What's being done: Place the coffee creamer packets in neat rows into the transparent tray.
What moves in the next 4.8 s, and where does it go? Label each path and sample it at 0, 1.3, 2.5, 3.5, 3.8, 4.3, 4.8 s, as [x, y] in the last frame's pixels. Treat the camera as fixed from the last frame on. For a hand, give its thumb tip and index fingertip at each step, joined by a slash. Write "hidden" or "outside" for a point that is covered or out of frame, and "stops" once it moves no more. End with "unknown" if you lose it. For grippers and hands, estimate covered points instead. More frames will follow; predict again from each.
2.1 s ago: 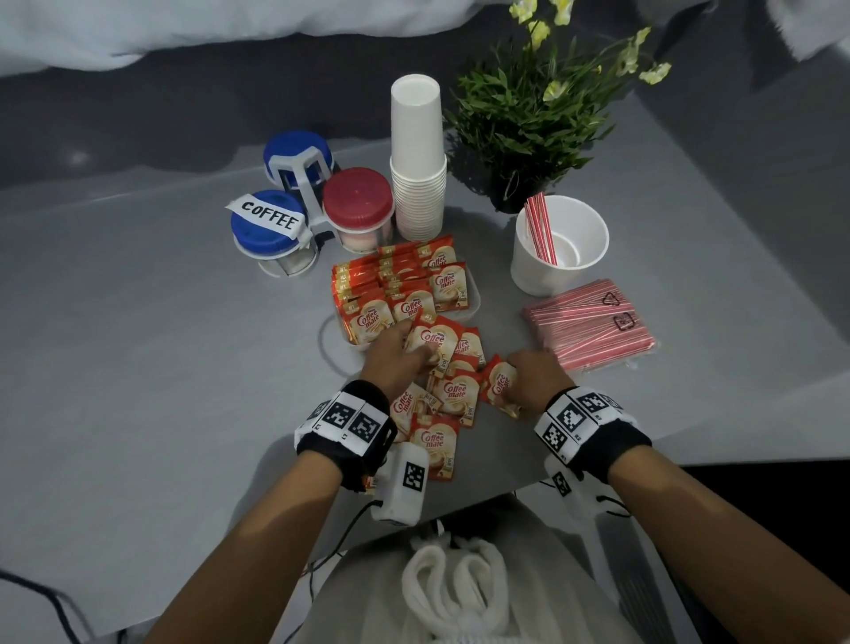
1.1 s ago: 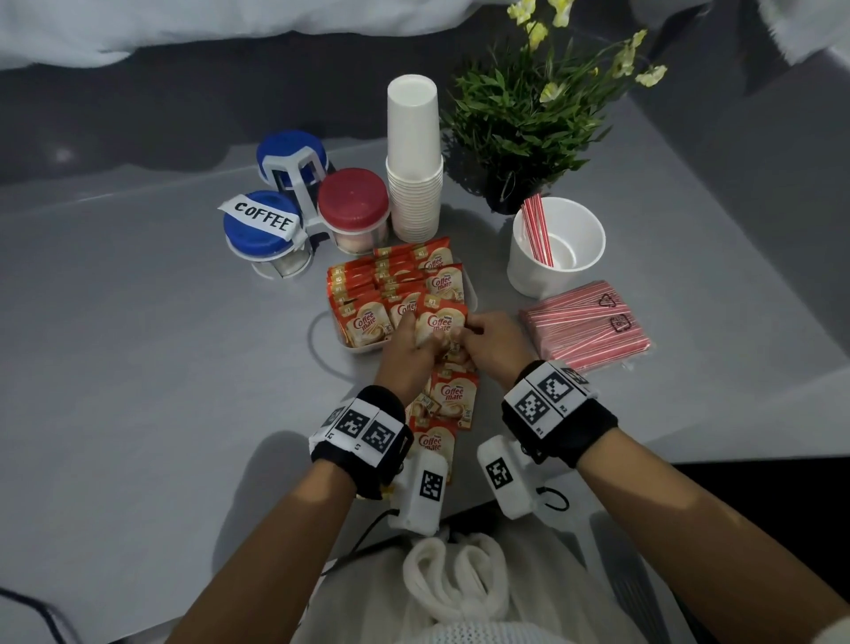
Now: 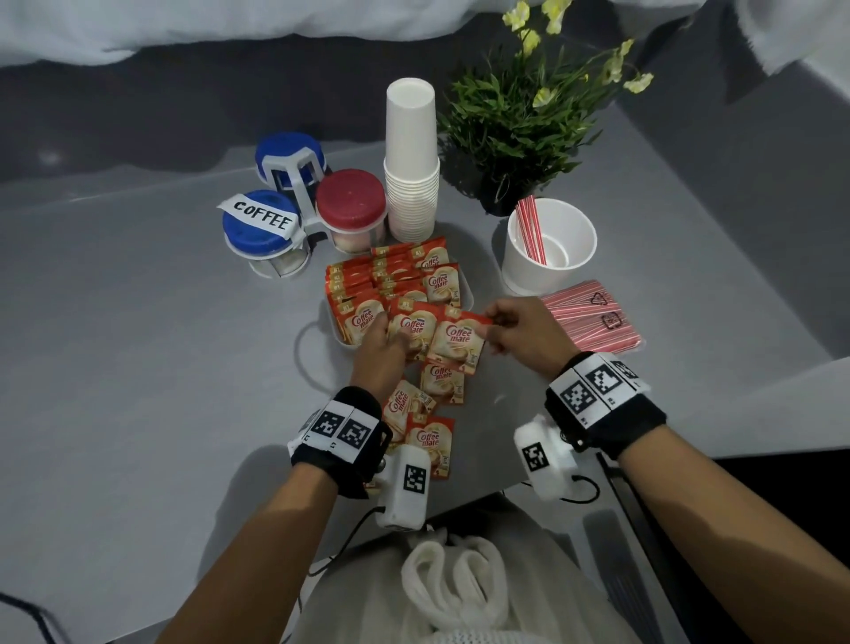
orange Coffee-mate creamer packet: [413, 329] [410, 296] hidden [407, 304] stops
orange Coffee-mate creamer packet: [458, 340] [445, 288] [436, 277] [444, 287] stops
orange Coffee-mate creamer packet: [442, 382] [442, 382] [442, 382] [442, 382] [443, 387] [446, 388] [430, 335]
orange Coffee-mate creamer packet: [454, 345] [454, 345] [454, 345] [454, 345] [454, 345] [454, 345] [464, 362]
left hand: [407, 323]/[407, 307] [440, 317]/[414, 272] [445, 310]/[411, 261] [434, 350]/[430, 337] [428, 360]/[424, 336] [434, 384]/[428, 378] [413, 337]/[413, 324]
right hand: [475, 329]/[477, 326] [455, 289]/[453, 280] [439, 287]/[433, 225] [447, 367]/[449, 336] [455, 377]/[459, 366] [454, 388]/[459, 367] [461, 369]/[472, 330]

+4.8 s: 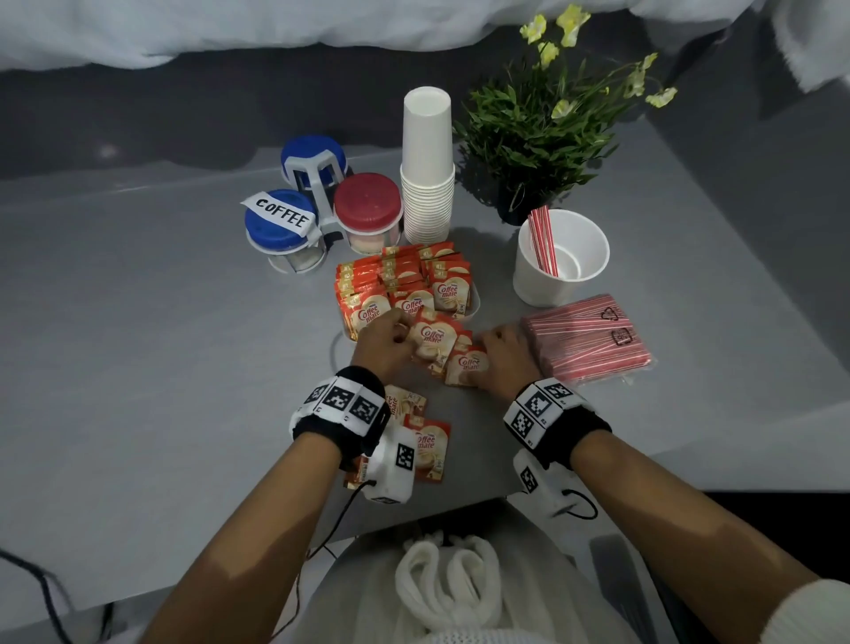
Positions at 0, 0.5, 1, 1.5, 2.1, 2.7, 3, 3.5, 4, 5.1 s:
orange Coffee-mate creamer packet: [434, 339] [414, 329] [417, 320] [398, 324] [403, 312] [411, 293] hidden hidden hidden [399, 318]
orange Coffee-mate creamer packet: [466, 368] [458, 342] [424, 322] [397, 324] [402, 312] hidden hidden hidden hidden hidden
orange Coffee-mate creamer packet: hidden hidden [453, 358] [450, 348] [445, 317] [434, 289] [453, 269] [448, 306] [437, 309] [433, 315]
left hand: [416, 339]/[417, 327] [396, 335]/[403, 316] [416, 320]/[416, 309] [387, 322]/[387, 313] [401, 306]/[406, 299] [429, 292]/[420, 272] [434, 296]/[416, 271] [426, 325]/[417, 281] [431, 323]/[408, 271] [398, 302]/[384, 261]
right hand: [462, 375]/[477, 337] [461, 337]/[457, 323] [451, 319]/[456, 310] [442, 360]/[473, 335] [454, 333]/[446, 319] [436, 309]/[441, 299] [455, 276]/[464, 261] [457, 311]/[454, 282] [445, 314]/[437, 294] [436, 320]/[432, 257]

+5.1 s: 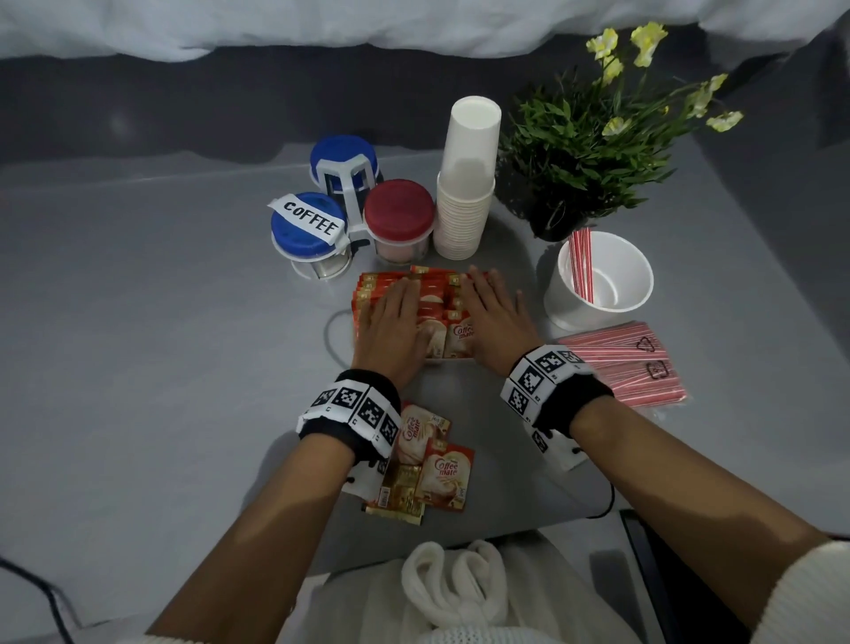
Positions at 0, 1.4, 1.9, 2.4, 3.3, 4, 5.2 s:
orange Coffee-mate creamer packet: hidden [407, 380] [403, 402] [418, 382] hidden hidden hidden
orange Coffee-mate creamer packet: [445, 475] [445, 475] [455, 441] [460, 394] [482, 318] [470, 333] [464, 334]
left hand: [427, 320]/[415, 275] [410, 380]/[410, 375] [401, 379]/[406, 395] [410, 348]/[417, 372] [460, 318]/[448, 294] [440, 341]/[440, 298] [442, 327]/[437, 284]
right hand: [465, 339]/[464, 273] [428, 423]/[440, 408] [451, 454]/[457, 427] [455, 383]/[454, 370] [487, 322]/[491, 307] [484, 332]/[478, 315] [477, 326]/[474, 287]

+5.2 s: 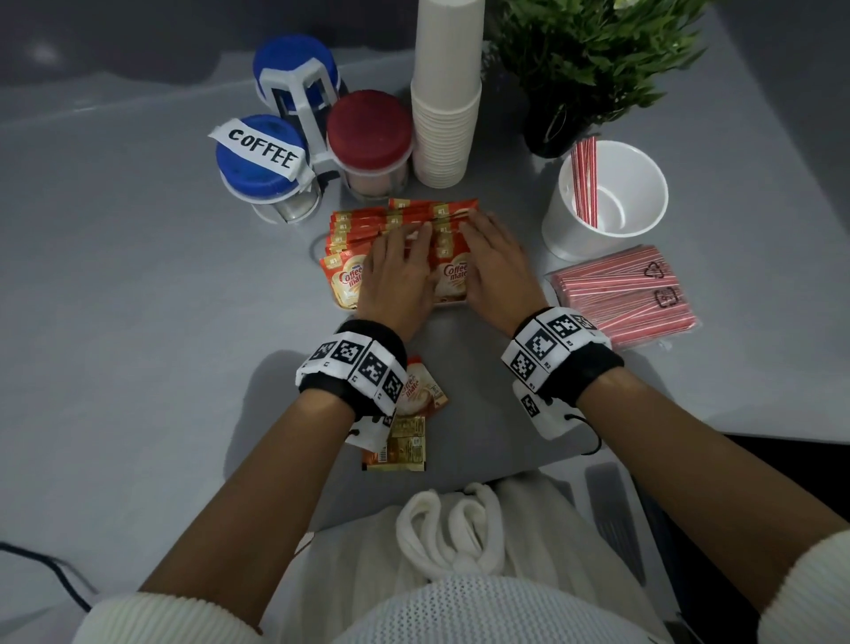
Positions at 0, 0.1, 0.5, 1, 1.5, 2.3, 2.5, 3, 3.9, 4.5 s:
orange Coffee-mate creamer packet: [420, 389] [420, 389] [407, 386] [410, 368] [352, 341] [376, 330] [389, 324] [405, 273] [415, 279] [416, 281]
orange and gold creamer packet: [397, 445] [397, 445] [397, 445] [397, 445] [397, 445] [390, 329] [405, 310] [449, 284] [456, 275] [455, 269]
left hand: [430, 268]/[421, 219] [416, 269]/[409, 229] [382, 337]/[382, 334] [390, 365]/[385, 355] [341, 336]/[342, 324] [368, 318]/[374, 302] [379, 284]/[395, 287] [429, 279]/[414, 256] [399, 281]/[398, 270] [404, 286]/[404, 274]
right hand: [469, 265]/[463, 219] [466, 268]/[457, 236] [419, 386]/[407, 348] [416, 374]/[416, 353] [395, 417]/[400, 375] [418, 330]/[406, 317] [423, 337]/[414, 328] [448, 293]/[461, 277] [460, 288]/[452, 275] [461, 275]/[456, 255]

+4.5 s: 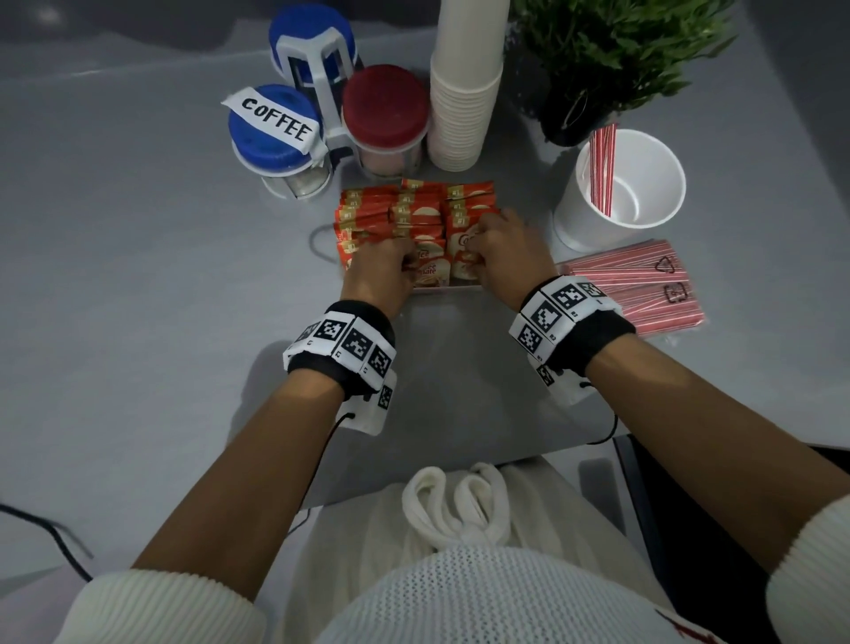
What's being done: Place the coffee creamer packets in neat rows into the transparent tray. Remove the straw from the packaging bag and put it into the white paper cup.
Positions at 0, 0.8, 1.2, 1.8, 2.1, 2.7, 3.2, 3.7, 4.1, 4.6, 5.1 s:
orange Coffee-mate creamer packet: [425, 264] [385, 264] [368, 265] [375, 268] [378, 270] [380, 270] [380, 270] hidden hidden hidden hidden
left hand: [413, 268]/[414, 256] [343, 251]/[355, 226] [341, 269]/[338, 236] [341, 273]/[334, 241] [373, 277]/[350, 221] [364, 267]/[347, 228] [365, 268]/[343, 222] [387, 263]/[400, 216] [388, 271]/[400, 223] [386, 271]/[391, 213] [422, 267]/[414, 187]
right hand: [472, 260]/[466, 240] [396, 263]/[392, 250] [375, 254]/[368, 243] [361, 261]/[373, 236] [382, 239]/[384, 230] [383, 234]/[377, 230] [389, 215]/[376, 213] [449, 265]/[457, 237] [474, 273]/[474, 257] [475, 266]/[473, 208] [501, 247]/[513, 187]

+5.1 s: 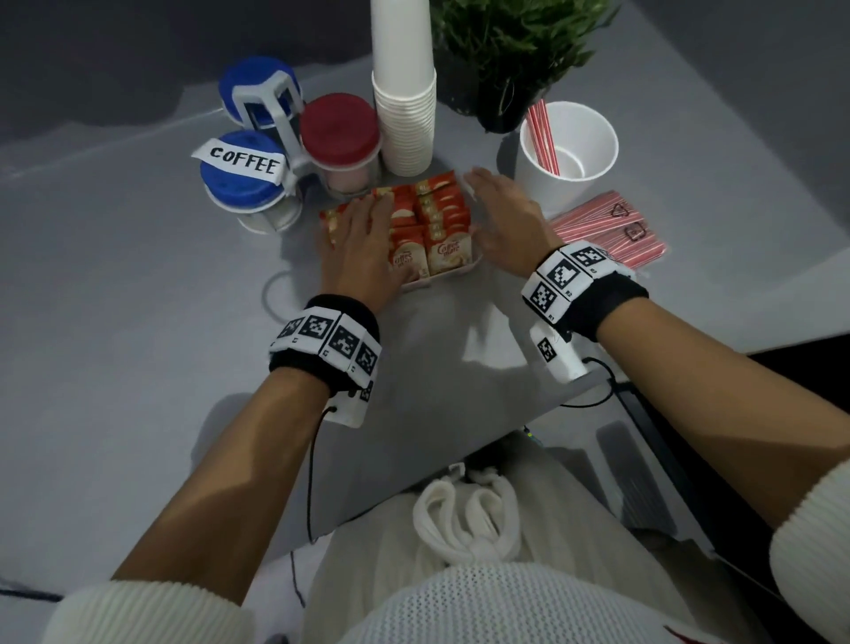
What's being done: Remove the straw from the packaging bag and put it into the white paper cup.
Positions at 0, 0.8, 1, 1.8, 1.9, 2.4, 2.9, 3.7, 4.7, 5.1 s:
clear bag of red straws: [610, 232] [606, 242] [606, 243] [600, 264] [597, 269] [595, 270] [598, 302] [602, 324] [599, 348] [597, 346]
left hand: [408, 260]/[384, 191] [590, 255]/[584, 217] [596, 281]/[582, 219] [556, 231]/[564, 240] [547, 241]/[556, 244] [593, 286]/[575, 242] [575, 319]/[567, 274] [573, 321]/[559, 297] [576, 338]/[552, 316] [573, 333]/[552, 317]
right hand: [474, 226]/[471, 171] [630, 217]/[636, 197] [620, 230]/[628, 213] [644, 227]/[654, 240] [653, 225]/[650, 220] [632, 234]/[618, 237] [628, 296]/[606, 284] [616, 308]/[611, 309] [639, 320]/[634, 334] [630, 311]/[627, 325]

